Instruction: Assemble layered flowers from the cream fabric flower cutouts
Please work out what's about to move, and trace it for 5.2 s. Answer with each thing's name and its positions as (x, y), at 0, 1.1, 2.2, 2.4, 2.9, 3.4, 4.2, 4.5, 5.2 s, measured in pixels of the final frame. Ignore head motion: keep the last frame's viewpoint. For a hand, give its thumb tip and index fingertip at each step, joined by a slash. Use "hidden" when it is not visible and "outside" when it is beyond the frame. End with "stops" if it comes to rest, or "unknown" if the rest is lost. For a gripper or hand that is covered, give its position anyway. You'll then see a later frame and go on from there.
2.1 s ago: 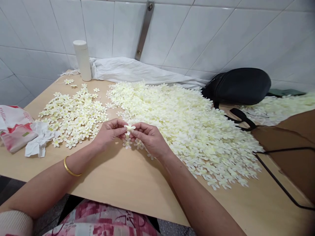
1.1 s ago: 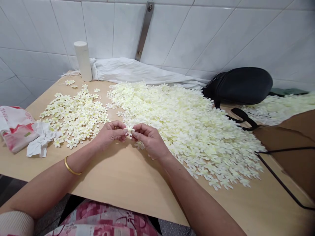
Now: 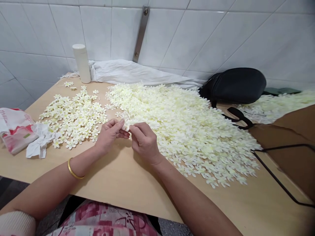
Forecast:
cream fabric flower: (127, 127) (128, 130) (135, 129) (133, 130) (128, 131) (125, 131) (129, 131) stops
left hand: (127, 121)/(123, 129) (128, 135)/(125, 117) (129, 140)/(127, 126) (127, 133)/(126, 130) (134, 137)/(132, 133) (129, 134)/(116, 140) (130, 131)/(128, 135) (129, 127)/(126, 135) (129, 133)/(127, 129)
right hand: (135, 132)/(127, 134) (125, 133)/(123, 129) (133, 129)/(131, 132) (134, 130)/(137, 140) (131, 132)/(131, 140) (128, 132)/(125, 129) (132, 124)/(134, 141) (127, 131)/(130, 137) (128, 129)/(130, 134)

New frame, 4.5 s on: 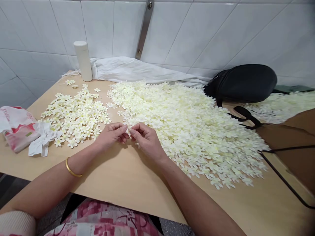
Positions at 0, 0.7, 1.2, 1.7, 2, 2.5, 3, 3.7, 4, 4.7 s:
left hand: (132, 126)/(129, 134) (131, 132)/(129, 128) (132, 133)/(127, 130) (136, 135)/(130, 137) (133, 127)/(128, 135) (129, 126)/(123, 134) (130, 123)/(126, 134) (131, 130)/(128, 132) (129, 127)/(126, 132) (130, 132)/(126, 131)
right hand: (130, 130)/(133, 136) (130, 128)/(132, 133) (128, 130)/(131, 134) (133, 125)/(135, 136) (133, 124)/(137, 135) (128, 132)/(125, 130) (130, 134)/(126, 139) (133, 130)/(131, 135) (132, 132)/(126, 134) (135, 134)/(127, 133)

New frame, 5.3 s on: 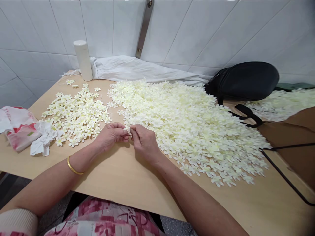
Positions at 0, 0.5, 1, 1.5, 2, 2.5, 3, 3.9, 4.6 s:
cream fabric flower: (128, 129) (128, 128) (129, 135) (124, 151) (126, 147) stops
thin cream flower cutout: hidden hidden (138, 125) (140, 127) (131, 130) (129, 128) (128, 128) (155, 123) hidden
left hand: (129, 132)/(125, 131) (127, 133)/(124, 130) (127, 139)/(124, 134) (122, 153)/(124, 153) (137, 131)/(133, 132) (132, 129)/(128, 130) (128, 127)/(125, 131) (118, 120)/(118, 124) (123, 126)/(123, 131)
right hand: (133, 131)/(128, 133) (133, 130)/(130, 134) (140, 124)/(138, 128) (140, 124)/(139, 128) (137, 131)/(130, 131) (133, 127)/(131, 130) (134, 129)/(130, 133) (154, 122)/(152, 127) (153, 109)/(152, 110)

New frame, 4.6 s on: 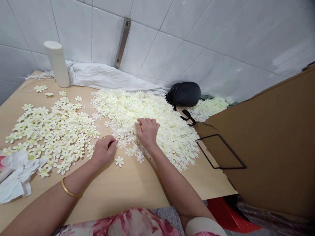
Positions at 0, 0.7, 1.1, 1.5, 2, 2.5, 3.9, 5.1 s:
cream fabric flower: (119, 161) (119, 161) (124, 157) (126, 160) (128, 167) (128, 167) (128, 167) (122, 176)
left hand: (115, 142)/(114, 147) (117, 143)/(116, 147) (124, 152)/(121, 157) (124, 158)/(123, 158) (128, 153)/(126, 157) (131, 156)/(127, 157) (122, 146)/(120, 152) (123, 149)/(121, 155)
right hand: (138, 123)/(136, 123) (123, 162)/(121, 163) (128, 157)/(125, 162) (129, 156)/(128, 162) (135, 155)/(133, 160) (134, 156)/(129, 155) (165, 145)/(162, 146) (122, 176)/(123, 176)

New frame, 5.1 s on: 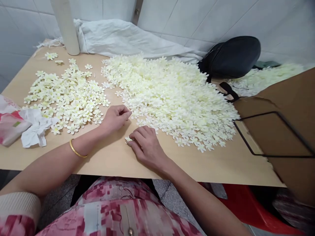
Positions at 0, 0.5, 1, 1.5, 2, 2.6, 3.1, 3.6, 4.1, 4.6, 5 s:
cream fabric flower: (128, 140) (130, 110) (128, 110) (131, 110) (132, 109) (131, 131) (128, 136) stops
thin cream flower cutout: hidden hidden hidden hidden hidden (136, 107) (131, 112) (129, 109) (130, 107) hidden hidden
left hand: (131, 113)/(129, 119) (130, 104)/(132, 111) (129, 101)/(129, 114) (133, 108)/(131, 114) (133, 107)/(130, 113) (131, 131)/(127, 135) (134, 111)/(128, 117) (130, 110)/(126, 115) (126, 109)/(122, 117) (127, 108)/(125, 113) (125, 108)/(123, 114)
right hand: (129, 141)/(130, 142) (132, 108)/(127, 109) (133, 111)/(128, 116) (134, 109)/(132, 115) (136, 108)/(134, 113) (138, 104)/(138, 109) (136, 108)/(132, 113) (134, 107)/(128, 109) (134, 106)/(135, 112) (188, 101)/(187, 108) (186, 107)/(181, 110)

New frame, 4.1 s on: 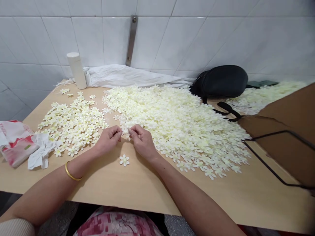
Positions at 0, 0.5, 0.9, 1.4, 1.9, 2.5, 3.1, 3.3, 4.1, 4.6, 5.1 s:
cream fabric flower: (125, 160) (125, 160) (125, 160) (125, 157) (132, 153) (131, 154) (123, 145) (126, 143) (122, 142) (125, 142) (121, 143)
left hand: (122, 133)/(119, 140) (123, 133)/(122, 137) (122, 133)/(120, 138) (122, 134)/(121, 139) (122, 133)/(120, 139) (123, 135)/(122, 140) (126, 142)/(123, 146) (129, 140)/(124, 145) (124, 134)/(122, 146) (125, 144)/(121, 145) (122, 142)/(122, 138)
right hand: (129, 130)/(131, 136) (179, 126)/(180, 133) (178, 131)/(174, 134) (125, 152)/(126, 157) (132, 155)/(131, 155) (131, 154)/(134, 155) (125, 147)/(123, 142) (127, 145)/(125, 141) (127, 143)/(125, 145) (129, 139)/(128, 143) (136, 135)/(133, 138)

